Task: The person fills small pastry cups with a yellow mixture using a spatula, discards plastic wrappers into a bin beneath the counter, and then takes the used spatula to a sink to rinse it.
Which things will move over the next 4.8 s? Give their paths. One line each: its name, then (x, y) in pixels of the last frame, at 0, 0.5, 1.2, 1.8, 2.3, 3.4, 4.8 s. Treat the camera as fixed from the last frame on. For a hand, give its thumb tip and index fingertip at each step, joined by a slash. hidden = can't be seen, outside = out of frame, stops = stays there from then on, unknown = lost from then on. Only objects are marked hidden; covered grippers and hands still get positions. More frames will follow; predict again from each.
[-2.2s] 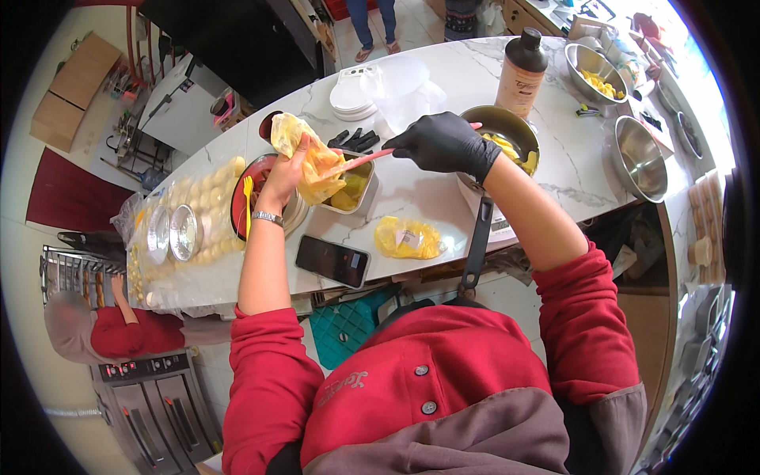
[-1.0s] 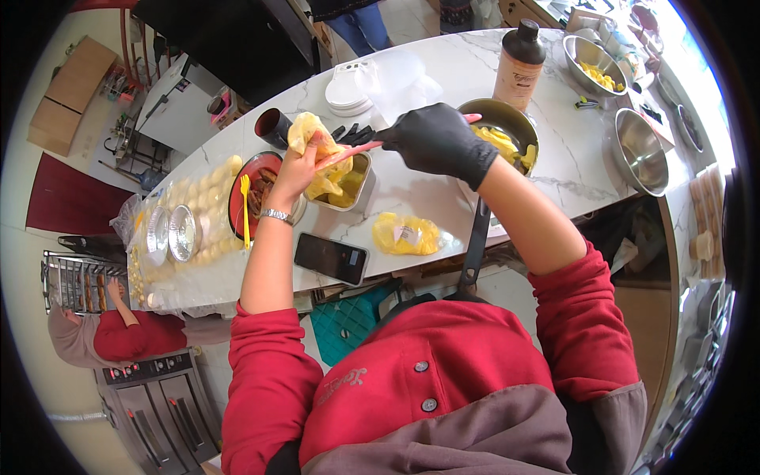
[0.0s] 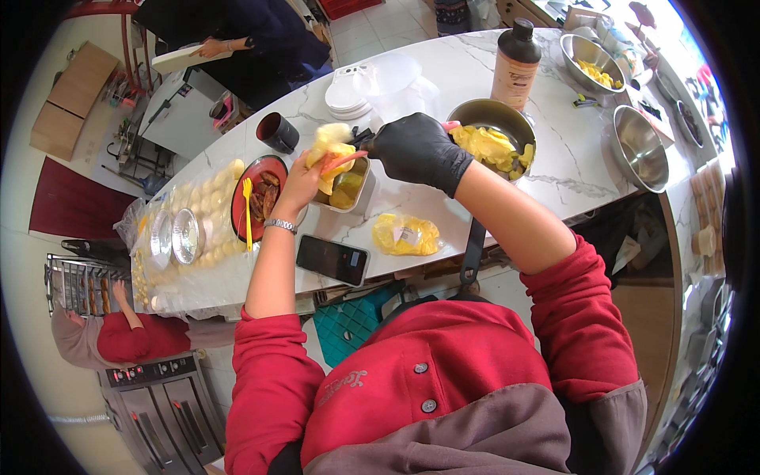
pink silicone spatula: (359, 154) (360, 166) (374, 163) (350, 172) (366, 168) (370, 145) (361, 158)
large crumpled buttery plastic bag: (332, 151) (333, 149) (323, 146) (331, 138) (317, 134) (318, 139) (334, 121)
left hand: (324, 158)/(332, 150) (329, 152)/(333, 145) (316, 152)/(323, 146) (321, 145)/(330, 139) (302, 141)/(307, 130) (310, 133)/(322, 135) (319, 127)/(326, 112)
right hand: (390, 160)/(388, 156) (392, 166)/(390, 160) (403, 161)/(399, 158) (380, 173)/(383, 169) (400, 172)/(403, 169) (398, 146)/(392, 144) (393, 153)/(380, 151)

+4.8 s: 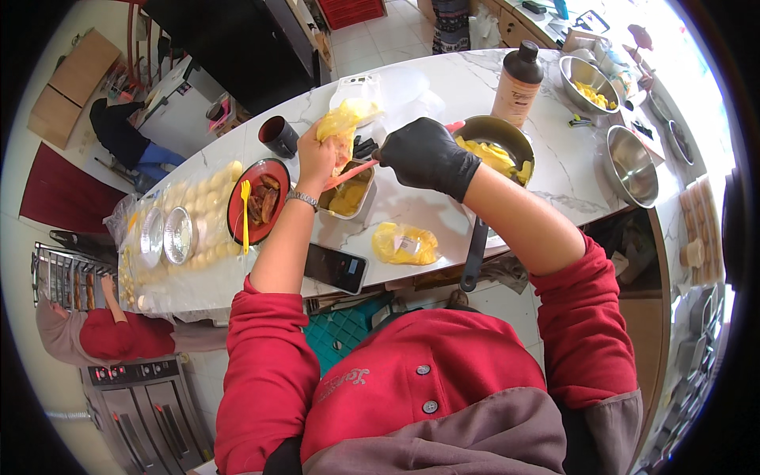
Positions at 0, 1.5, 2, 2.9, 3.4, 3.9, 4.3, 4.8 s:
pink silicone spatula: (368, 165) (377, 186) (561, 245) (645, 419) (636, 417) (643, 402) (660, 376) (637, 275)
large crumpled buttery plastic bag: (341, 127) (270, 158) (412, 173) (610, 277) (593, 261) (577, 247) hidden hidden
left hand: (326, 132)/(333, 117) (250, 151)/(272, 135) (373, 170)/(418, 136) (611, 272)/(613, 277) (595, 236)/(596, 241) (576, 235)/(577, 238) (623, 260)/(632, 269) (437, 186)/(480, 163)
right hand: (400, 162)/(387, 160) (398, 211)/(400, 199) (587, 301)/(566, 290) (640, 430)/(635, 426) (635, 425)/(628, 423) (641, 411)/(635, 409) (657, 392)/(651, 386) (649, 305)/(635, 293)

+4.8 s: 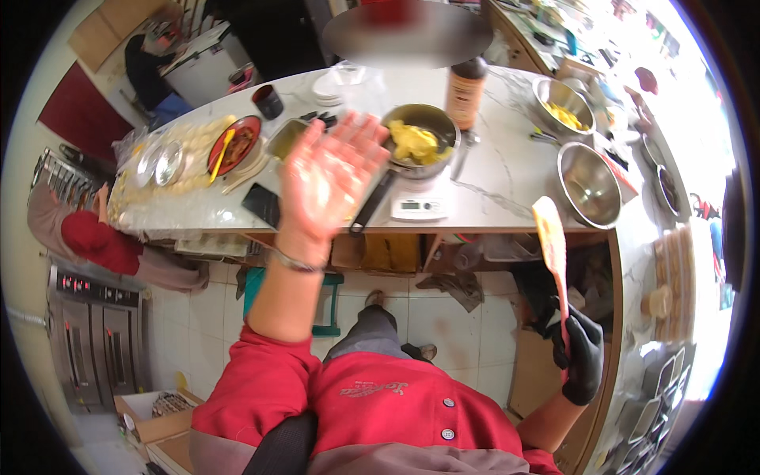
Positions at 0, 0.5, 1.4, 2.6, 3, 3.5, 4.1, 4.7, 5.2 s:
pink silicone spatula: (559, 280) (383, 154) (382, 151) (386, 142) (382, 137) (462, 183) (595, 389) (553, 435) (573, 423)
small clear plastic wrapper scrap: hidden hidden hidden (312, 124) (312, 116) (310, 79) (565, 291) hidden hidden
left hand: (315, 124)/(359, 115) (301, 138)/(299, 142) (318, 142)/(314, 140) (308, 114)/(303, 110) (304, 108)/(294, 107) (291, 80)/(285, 80) (561, 273)/(560, 271) (563, 270)/(567, 275) (571, 278)/(572, 290)
right hand: (570, 318)/(556, 304) (406, 177)/(403, 178) (398, 171)/(398, 172) (410, 162)/(409, 165) (405, 156)/(406, 158) (481, 215)/(472, 210) (586, 420)/(583, 406) (548, 450)/(543, 443) (567, 440)/(562, 433)

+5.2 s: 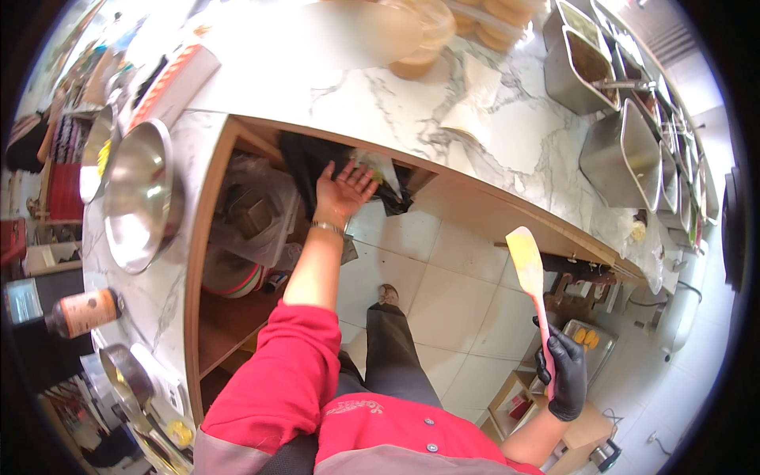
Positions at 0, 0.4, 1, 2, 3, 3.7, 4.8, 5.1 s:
pink silicone spatula: (538, 300) (367, 339) (153, 414) (125, 395) (123, 411) (124, 413) (133, 433) (137, 427)
yellow buttery plastic bag: (141, 421) (141, 421) (141, 421) (150, 399) (132, 420) (142, 410) (149, 424) (141, 420)
left hand: (331, 163)/(355, 160) (117, 374)/(140, 360) (132, 409)/(134, 409) (148, 400)/(148, 394) (130, 418)/(128, 417) (138, 412)/(138, 412) (142, 419)/(143, 419) (141, 420)/(142, 420)
right hand: (550, 340)/(538, 324) (414, 396)/(399, 360) (171, 447)/(172, 424) (130, 415)/(133, 399) (125, 409)/(128, 401) (122, 409)/(125, 402) (133, 430)/(134, 423) (136, 425)/(138, 418)

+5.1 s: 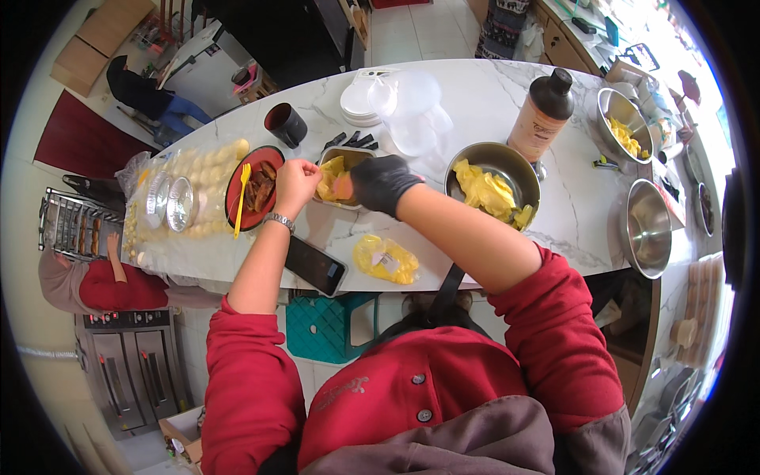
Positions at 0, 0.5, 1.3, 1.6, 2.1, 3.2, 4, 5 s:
pink silicone spatula: (347, 185) (356, 179) (354, 193) (379, 184) (364, 175) (350, 179) (355, 165) (335, 190)
yellow buttery plastic bag: (330, 177) (341, 177) (342, 173) (341, 170) (341, 167) (325, 159) (332, 178) (319, 177)
square steel container: (344, 175) (352, 171) (352, 183) (355, 184) (348, 174) (339, 183) (343, 182) (330, 184)
left hand: (320, 172)/(315, 172) (331, 173)/(326, 174) (325, 171)/(321, 171) (323, 167)/(318, 165) (322, 164)/(319, 164) (306, 155)/(302, 153) (314, 156)/(309, 155) (316, 166)/(314, 170)
right hand: (357, 187)/(363, 185) (368, 187)/(370, 186) (368, 197)/(375, 194) (395, 178)/(398, 178) (376, 175)/(376, 174) (363, 185)/(368, 175) (376, 166)/(377, 163) (346, 186)/(351, 183)

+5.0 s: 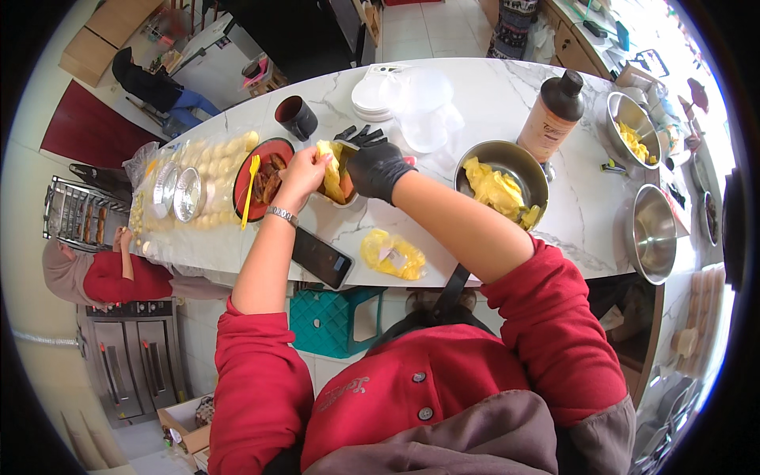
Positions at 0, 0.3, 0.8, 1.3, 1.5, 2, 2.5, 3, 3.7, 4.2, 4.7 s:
pink silicone spatula: (347, 182) (374, 173) (356, 177) (355, 176) (358, 184) (367, 174) (371, 191) (402, 182) (399, 187) (400, 167) (404, 195)
yellow buttery plastic bag: (331, 169) (335, 168) (343, 171) (340, 172) (341, 174) (337, 169) (335, 158) (323, 146) (310, 145) (311, 156) (299, 154)
square steel container: (342, 176) (355, 176) (358, 163) (361, 170) (357, 166) (365, 172) (366, 177) stops
left hand: (329, 158)/(327, 162) (322, 160)/(320, 162) (342, 172)/(339, 177) (337, 169)/(331, 172) (333, 170)/(328, 174) (328, 163)/(324, 168) (321, 143)/(316, 148) (295, 135)/(301, 131) (272, 157)/(281, 153) (278, 160)/(285, 154) (249, 173)/(257, 167)
right hand: (358, 178)/(363, 176) (384, 163)/(388, 162) (368, 174)/(372, 174) (370, 166)/(372, 163) (370, 181)/(371, 180) (387, 168)/(384, 162) (391, 186)/(392, 185) (436, 203)/(425, 186) (431, 213)/(421, 191) (428, 202)/(424, 183) (444, 238)/(436, 210)

